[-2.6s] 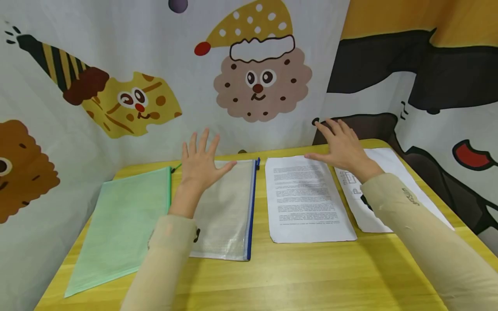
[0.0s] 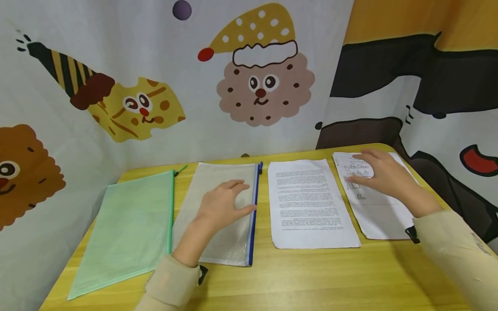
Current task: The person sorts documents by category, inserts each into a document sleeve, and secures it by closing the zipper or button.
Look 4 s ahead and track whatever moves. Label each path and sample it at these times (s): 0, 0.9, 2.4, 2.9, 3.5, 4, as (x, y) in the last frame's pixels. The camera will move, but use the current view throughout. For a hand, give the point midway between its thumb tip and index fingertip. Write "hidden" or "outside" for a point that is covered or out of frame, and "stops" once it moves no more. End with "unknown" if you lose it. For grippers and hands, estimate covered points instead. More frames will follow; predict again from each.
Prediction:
left hand: (253, 197) (265, 209) (255, 211) (253, 212) (250, 210) (249, 210)
right hand: (353, 169) (373, 178) (383, 185) (386, 185) (396, 185) (404, 187)

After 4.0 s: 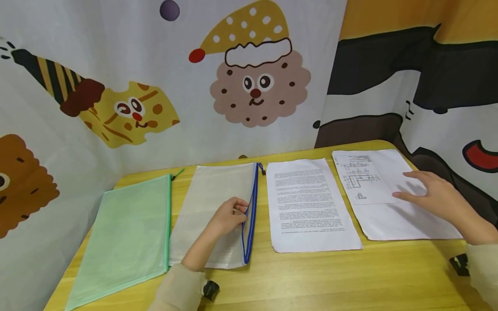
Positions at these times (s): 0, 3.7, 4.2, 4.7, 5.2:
white sheet with technical drawing: (384, 194) hidden hidden hidden (336, 209)

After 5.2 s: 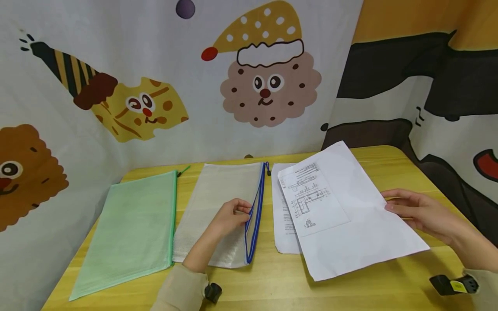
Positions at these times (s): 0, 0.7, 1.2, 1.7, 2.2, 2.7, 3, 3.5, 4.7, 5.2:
white sheet with technical drawing: (342, 212) (323, 216) (315, 211) (307, 205) (292, 202) (286, 201) (283, 201) (276, 201) (255, 205) (245, 207)
right hand: (387, 203) (367, 203) (355, 200) (346, 195) (329, 194) (323, 194) (321, 193) (312, 193) (286, 202) (276, 204)

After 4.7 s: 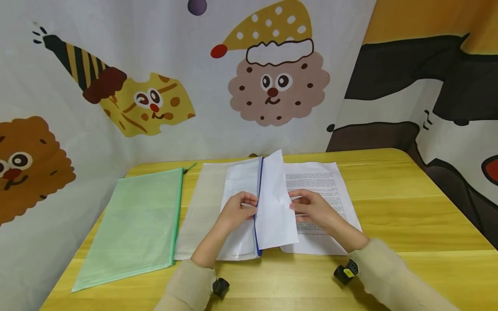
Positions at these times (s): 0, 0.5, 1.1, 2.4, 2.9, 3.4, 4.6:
white sheet with technical drawing: (260, 204) (250, 205) (239, 206) (227, 207) (226, 208) stops
left hand: (258, 206) (259, 206) (262, 205) (263, 208) (262, 207) (262, 207) (262, 216)
right hand: (291, 201) (281, 203) (272, 206) (261, 212) (268, 188) (272, 159) (271, 161)

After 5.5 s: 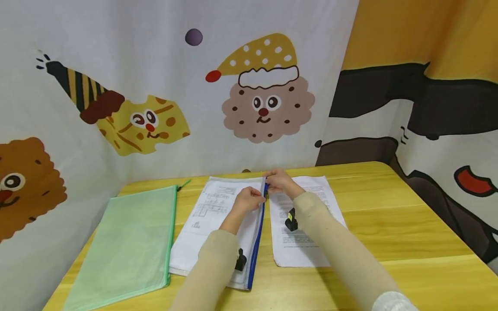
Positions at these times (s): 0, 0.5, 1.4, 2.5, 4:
left hand: (264, 198) (266, 194) (259, 205) (257, 208) (250, 229)

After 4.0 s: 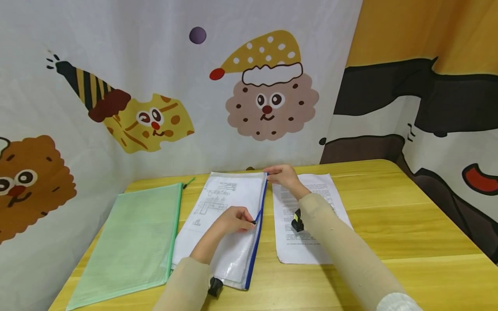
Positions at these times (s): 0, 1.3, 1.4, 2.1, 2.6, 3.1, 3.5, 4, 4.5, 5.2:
left hand: (253, 226) (247, 261) (246, 265) (239, 286) (235, 302) (234, 310) outside (233, 309) (233, 295) (234, 281)

